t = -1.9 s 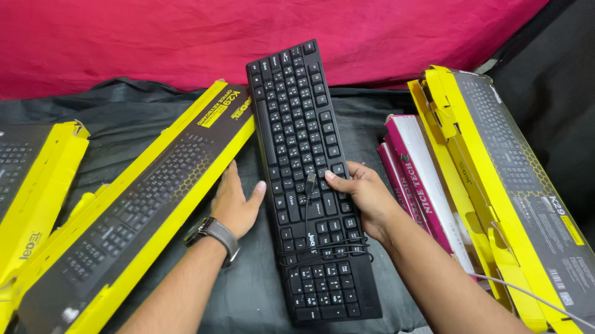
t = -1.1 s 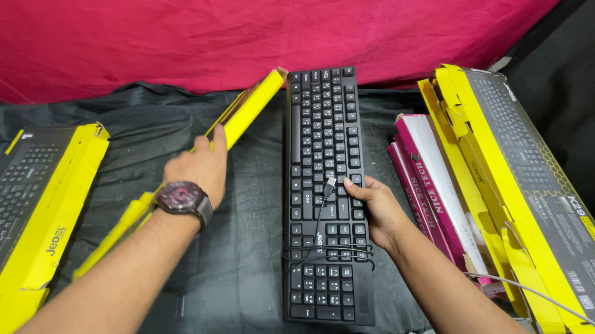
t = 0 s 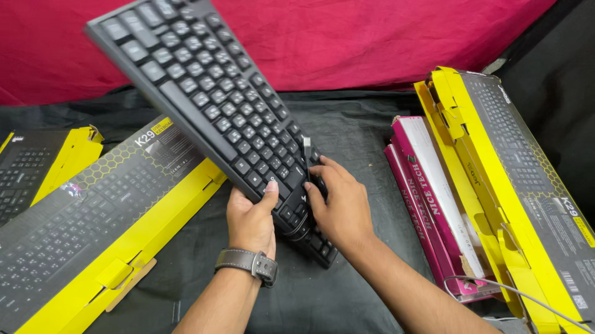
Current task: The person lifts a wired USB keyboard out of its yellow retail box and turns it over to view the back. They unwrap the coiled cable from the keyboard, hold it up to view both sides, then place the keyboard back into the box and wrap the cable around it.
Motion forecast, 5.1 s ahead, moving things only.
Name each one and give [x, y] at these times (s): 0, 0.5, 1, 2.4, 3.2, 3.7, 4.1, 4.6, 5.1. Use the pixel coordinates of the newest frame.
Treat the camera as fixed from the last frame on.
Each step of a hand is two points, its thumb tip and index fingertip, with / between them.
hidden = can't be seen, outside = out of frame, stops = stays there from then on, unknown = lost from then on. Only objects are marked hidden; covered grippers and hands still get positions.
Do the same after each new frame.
black wired USB keyboard: [244, 148] [221, 150] [215, 138] [213, 150] [218, 160] [221, 196] [219, 211] [218, 216] [212, 216]
left hand: [276, 184]/[266, 168] [274, 186]/[257, 168] [255, 173]/[241, 156] [260, 183]/[247, 171] [267, 188]/[253, 177] [275, 212]/[269, 201] [294, 228]/[291, 248] [314, 224]/[297, 219] [310, 220]/[300, 222]
right hand: [307, 187]/[318, 166] [301, 189]/[308, 188] [319, 243]/[311, 239] [314, 210]/[316, 170] [303, 208]/[326, 167] [308, 214]/[316, 180] [320, 226]/[319, 199] [325, 227]/[325, 205] [314, 230]/[311, 219]

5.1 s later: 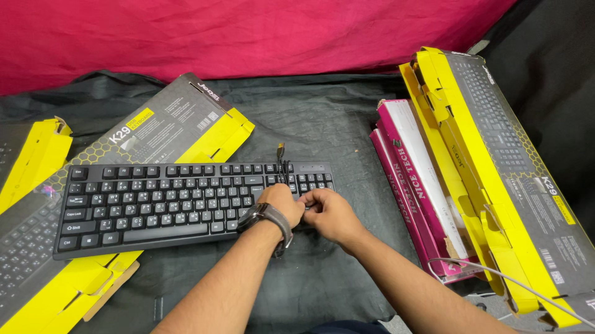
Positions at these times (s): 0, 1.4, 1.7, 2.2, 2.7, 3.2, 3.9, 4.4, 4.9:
black wired USB keyboard: [198, 206] [199, 203] [202, 202] [210, 204] [197, 208] [197, 209] [212, 198] [188, 199] [218, 166]
left hand: [299, 206]/[290, 208] [288, 200]/[285, 216] [290, 204]/[287, 219] [295, 207]/[289, 221] [295, 219]/[280, 201] [256, 236]/[269, 159] [253, 267]/[312, 186] [247, 235]/[270, 149] [261, 209]/[262, 111]
right hand: [304, 215]/[301, 205] [300, 198]/[298, 222] [306, 215]/[310, 232] [307, 218]/[321, 233] [361, 196]/[378, 185] [341, 227]/[345, 228] [333, 146]/[332, 176] [361, 126]/[367, 157] [367, 169]/[378, 153]

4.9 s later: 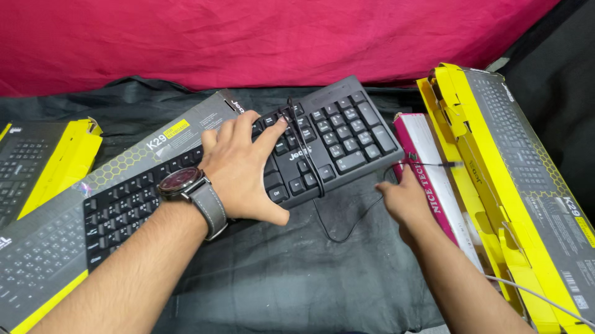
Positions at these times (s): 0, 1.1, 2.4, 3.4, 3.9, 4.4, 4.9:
black wired USB keyboard: [237, 176] [193, 173] [190, 199] [194, 180] [201, 214] [219, 229] [204, 241]
left hand: [277, 219]/[281, 125] [258, 202]/[259, 112] [252, 241]/[276, 150] [252, 224]/[246, 120] [256, 279]/[301, 180] [256, 305]/[317, 208] [246, 303]/[292, 207]
right hand: [382, 182]/[393, 166] [401, 121]/[385, 160] [386, 127]/[365, 110] [375, 157]/[356, 171] [362, 111]/[359, 134] [322, 169]/[317, 177] [389, 94]/[370, 92]

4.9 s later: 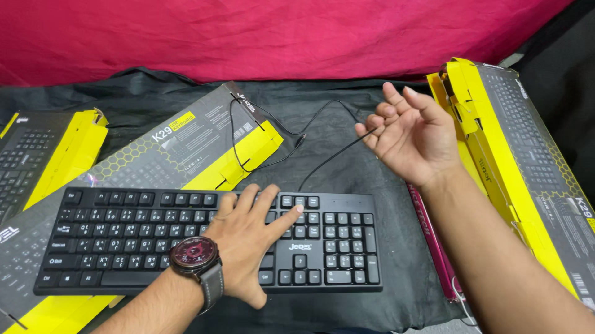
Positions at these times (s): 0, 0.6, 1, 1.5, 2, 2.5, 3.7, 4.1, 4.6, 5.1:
black wired USB keyboard: [212, 241] [163, 224] [179, 223] [179, 223] [179, 223] [179, 223] [173, 228] [264, 200] [296, 183] [286, 185]
left hand: [254, 300]/[299, 204] [222, 258]/[252, 177] [315, 218]/[319, 189] [267, 116]/[267, 126] [236, 104]/[235, 114] [286, 121]/[277, 137] [86, 211]/[28, 199] [130, 154]/[135, 152] [128, 117]/[158, 137] [127, 126]/[151, 142]
right hand: [401, 88]/[381, 87] [391, 167]/[402, 175] [320, 202]/[339, 217] [322, 216]/[344, 238] [397, 201]/[408, 225] [363, 184]/[373, 211] [325, 162]/[323, 174] [420, 125]/[400, 138] [491, 108]/[450, 122] [444, 110]/[423, 129]

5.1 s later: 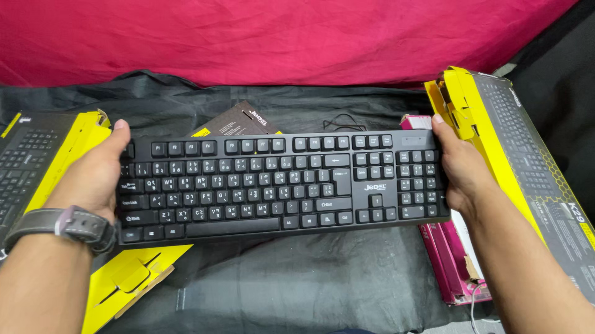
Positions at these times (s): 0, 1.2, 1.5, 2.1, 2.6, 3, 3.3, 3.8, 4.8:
black wired USB keyboard: [284, 186] [271, 179] [271, 168] [177, 133] [284, 91] [289, 127] [276, 165] [262, 205] [278, 182]
left hand: [130, 126]/[152, 142] [122, 174]/[145, 174] [122, 136]/[141, 141] [116, 83]/[123, 79] [114, 110]/[118, 90] [101, 152]/[116, 115] [114, 167]/[147, 178] [98, 159]/[118, 179] [80, 153]/[113, 159]
right hand: [438, 121]/[418, 139] [418, 170]/[402, 172] [413, 176]/[387, 183] [428, 160]/[445, 161] [433, 115]/[349, 128] [422, 159]/[407, 147] [423, 186]/[400, 165] [404, 162]/[404, 180] [472, 116]/[444, 125]

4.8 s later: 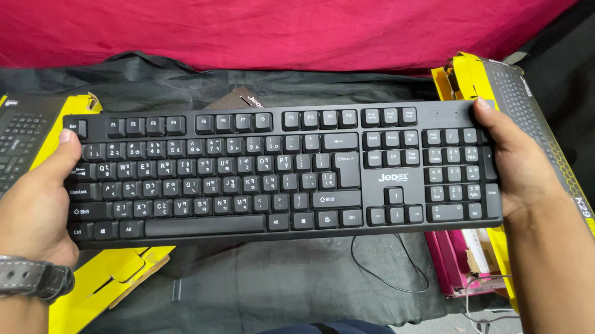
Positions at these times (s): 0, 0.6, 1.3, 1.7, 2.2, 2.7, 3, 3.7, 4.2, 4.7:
black wired USB keyboard: [284, 173] [265, 184] [129, 157] [172, 167] [151, 144] [177, 146] [174, 152] [151, 149] [180, 140] [196, 149]
left hand: [69, 139]/[105, 146] [75, 147]/[110, 162] [135, 184]/[151, 166] [146, 165]/[179, 152] [147, 154]/[134, 137] [182, 175]/[182, 145] [146, 170]/[181, 143] [151, 165]/[152, 147] [193, 169]/[194, 143] [196, 182]/[221, 155]
right hand: [479, 105]/[449, 115] [453, 119]/[419, 140] [331, 191]/[317, 182] [290, 182]/[274, 177] [277, 216]/[290, 218] [321, 151]/[344, 155] [339, 144]/[330, 143] [272, 217]/[285, 213] [317, 155]/[336, 129] [349, 100]/[354, 115]

